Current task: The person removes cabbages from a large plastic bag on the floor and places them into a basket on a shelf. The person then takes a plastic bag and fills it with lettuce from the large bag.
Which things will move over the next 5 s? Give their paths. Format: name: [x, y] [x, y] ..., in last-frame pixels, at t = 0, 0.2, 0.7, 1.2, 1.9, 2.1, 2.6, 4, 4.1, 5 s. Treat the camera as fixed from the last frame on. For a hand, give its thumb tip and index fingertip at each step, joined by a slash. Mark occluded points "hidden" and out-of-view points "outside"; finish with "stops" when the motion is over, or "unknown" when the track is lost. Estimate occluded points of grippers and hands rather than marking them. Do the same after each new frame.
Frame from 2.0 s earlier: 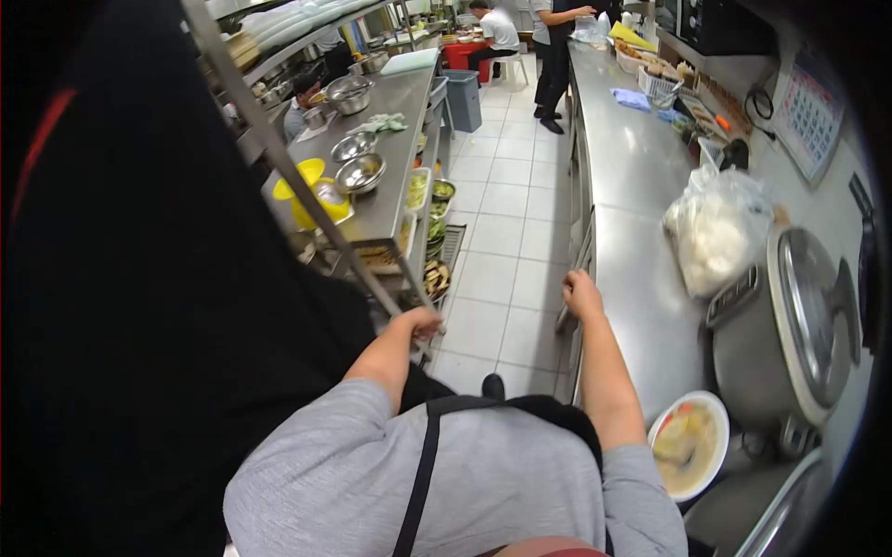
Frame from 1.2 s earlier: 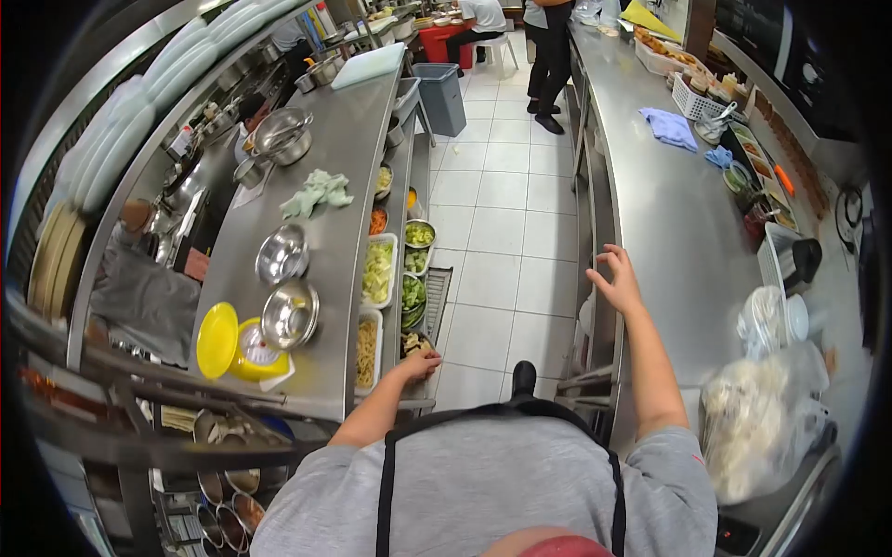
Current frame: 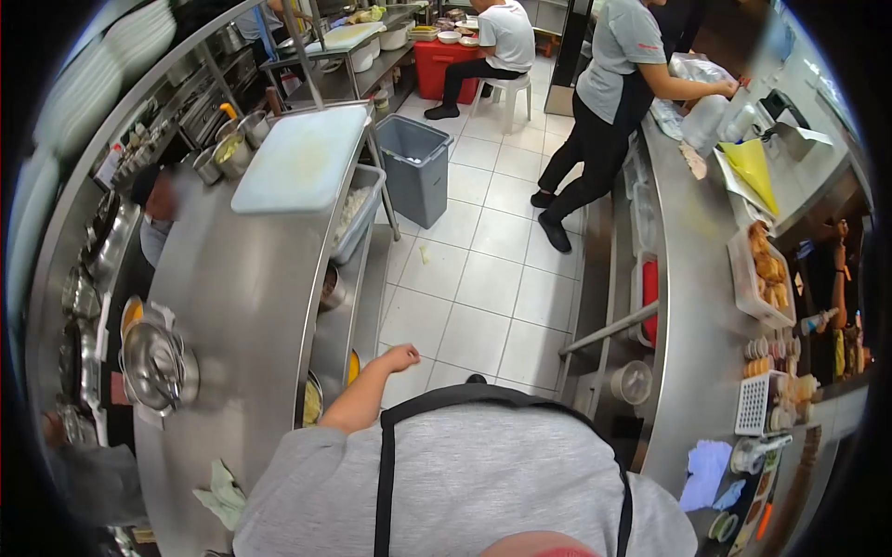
left hand: [419, 359]/[415, 355] [408, 325]/[404, 326] [430, 183]/[428, 187] [428, 141]/[425, 146] [421, 64]/[418, 67] [420, 40]/[418, 42] outside outside outside outside
right hand: [559, 433]/[560, 432] [566, 321]/[569, 324] [552, 217]/[555, 223] [535, 119]/[538, 123] [499, 7]/[496, 10] [480, 13]/[478, 17] [484, 63]/[485, 67] [475, 41]/[476, 45] stops

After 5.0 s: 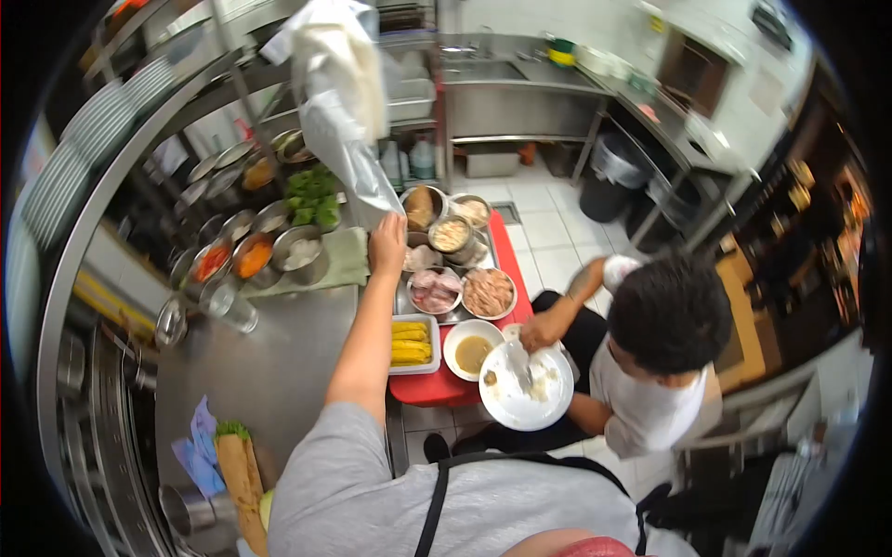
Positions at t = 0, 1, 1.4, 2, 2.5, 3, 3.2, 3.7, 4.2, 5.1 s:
clear plastic bag: [348, 153] [755, 534] outside hidden hidden hidden hidden hidden hidden hidden
left hand: [398, 216]/[394, 221] outside unknown
right hand: [608, 485]/[609, 489] outside/[760, 550] unknown

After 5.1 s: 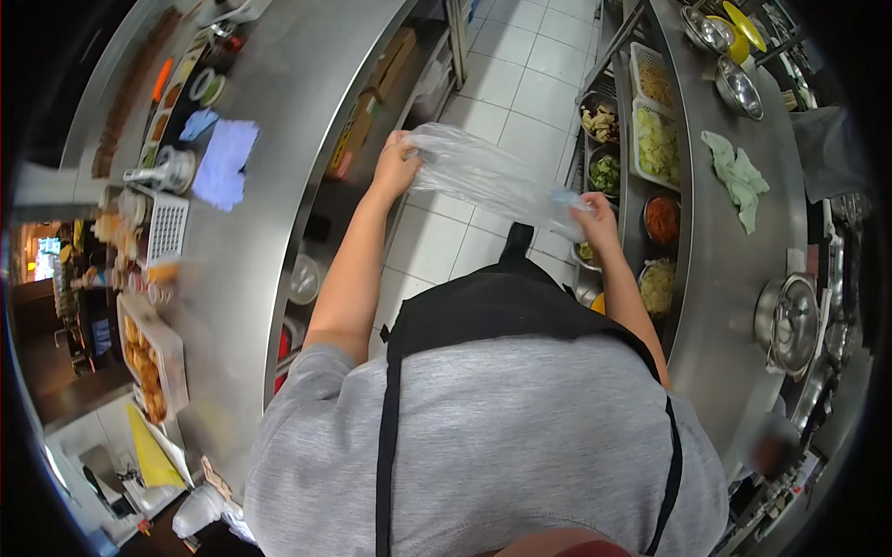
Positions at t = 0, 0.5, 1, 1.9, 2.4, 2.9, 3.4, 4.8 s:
clear plastic bag: [491, 178] [557, 32] outside outside outside outside hidden outside
left hand: [418, 160]/[423, 140] [499, 61]/[508, 42] outside unknown
right hand: [571, 209]/[577, 199] [607, 5]/[602, 1] outside outside outside outside unknown

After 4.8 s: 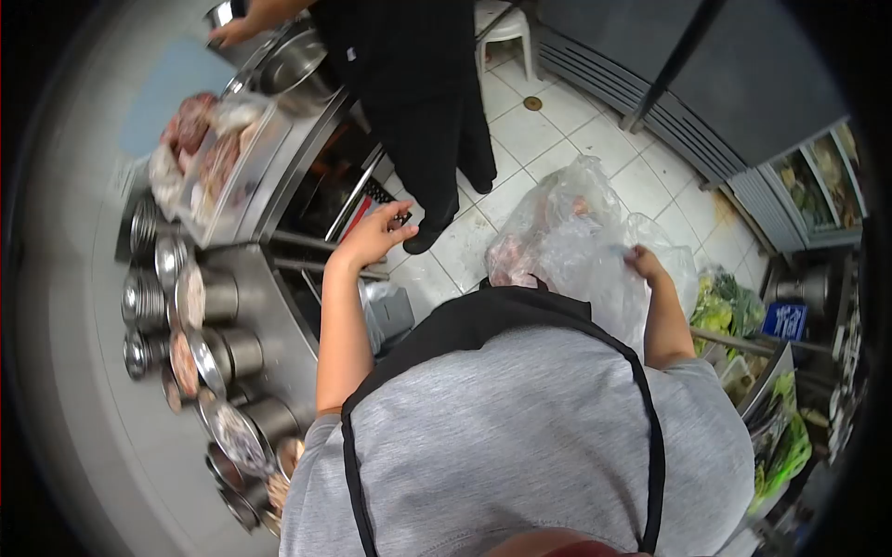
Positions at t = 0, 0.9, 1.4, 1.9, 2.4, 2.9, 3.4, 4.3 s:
clear plastic bag: [592, 272] [597, 255] [635, 190] [628, 208] [724, 161] [785, 167] [797, 231] [771, 294]
left hand: [416, 231]/[410, 205] outside outside [609, 23]/[615, 26] [716, 85]/[716, 89] [781, 138]/[785, 144] [803, 206]/[804, 219] [775, 276]/[780, 286]
right hand: [626, 262]/[629, 258] [607, 289]/[617, 295] [641, 219]/[647, 224] [639, 218]/[641, 231] [748, 166]/[741, 169] [790, 199]/[787, 197] [789, 278]/[782, 278] [722, 314]/[724, 333]

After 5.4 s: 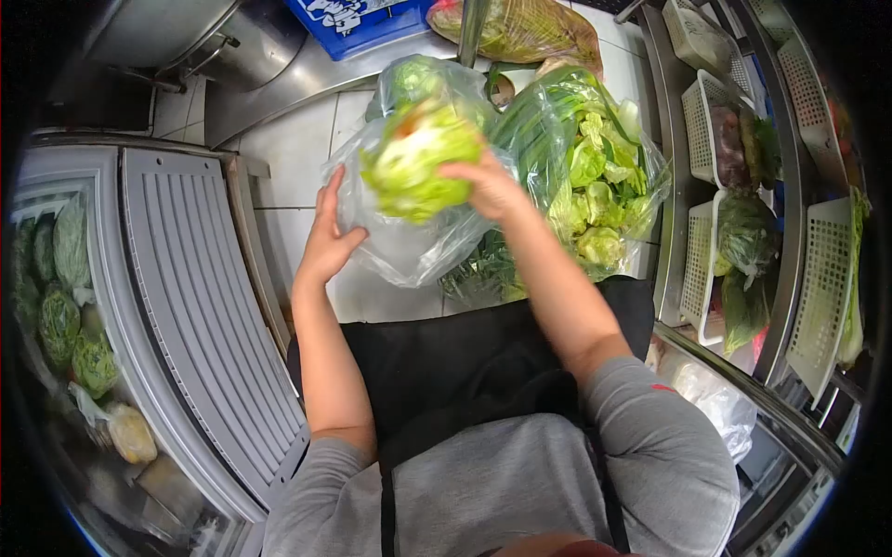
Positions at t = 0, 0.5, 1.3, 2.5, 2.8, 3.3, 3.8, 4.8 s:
clear plastic bag: [411, 223] [405, 238] [404, 222] [392, 231] [381, 232] [355, 227] [368, 210] [416, 215]
lettuce head: [422, 160] [395, 257] [394, 222] hidden hidden hidden hidden hidden
lettuce head: hidden hidden hidden [405, 201] [365, 226] [354, 224] [348, 210] [388, 203]
lettuce head: [601, 248] [601, 248] [601, 248] [601, 248] [601, 248] [601, 248] [593, 248] [578, 248]
left hand: [361, 230]/[346, 166] [362, 237]/[354, 175] [359, 225]/[353, 165] [340, 235]/[338, 166] [335, 233]/[337, 177] [295, 222]/[288, 176] [291, 217]/[281, 170] [350, 219]/[349, 158]
right hand: [452, 165]/[450, 133] [555, 207]/[573, 193] [551, 200]/[568, 206] [423, 211]/[439, 180] [364, 273]/[356, 225] [384, 262]/[373, 255] [493, 199]/[485, 187] [580, 264]/[591, 226]

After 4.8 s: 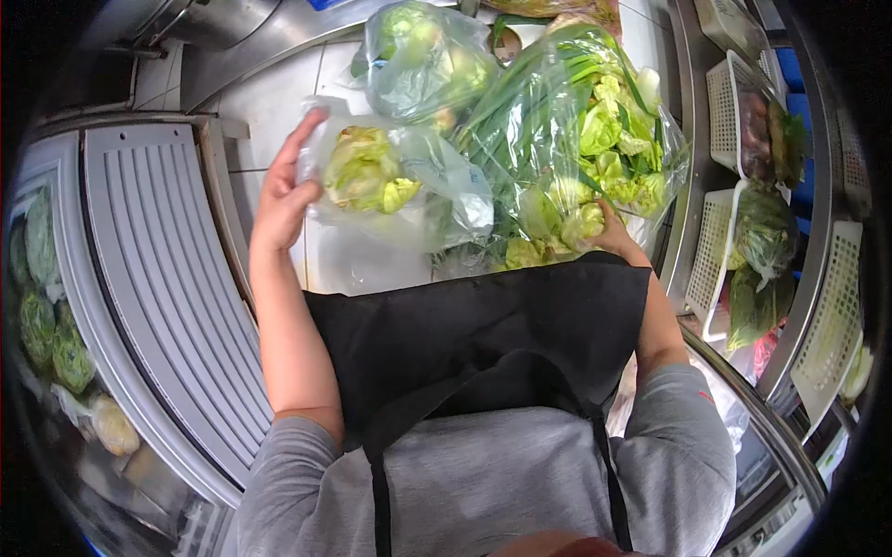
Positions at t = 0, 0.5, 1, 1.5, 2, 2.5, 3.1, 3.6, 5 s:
clear plastic bag: [394, 181] [384, 177] [382, 166] [386, 170] [390, 171] [384, 173] [373, 177] [343, 184] [381, 192]
lettuce head: [584, 223] [622, 171] [412, 185] [410, 183] [417, 181] [415, 186] [387, 194] hidden hidden
lettuce head: [636, 189] [636, 189] [636, 189] [628, 178] [620, 182] [616, 178] [612, 148] [330, 178] [353, 190]
left hand: [314, 188]/[315, 114] [317, 186]/[323, 110] [299, 178]/[288, 109] [318, 176]/[306, 112] [323, 181]/[309, 117] [321, 187]/[308, 121] [314, 190]/[306, 121] [295, 190]/[284, 131] [294, 136]/[295, 118]
right hand: [585, 239]/[599, 199] [643, 215]/[644, 158] [436, 199]/[435, 146] [639, 189]/[654, 166] [629, 214]/[646, 172] [634, 220]/[644, 175] [646, 176]/[630, 131] [407, 183]/[435, 134] [600, 215]/[595, 206]

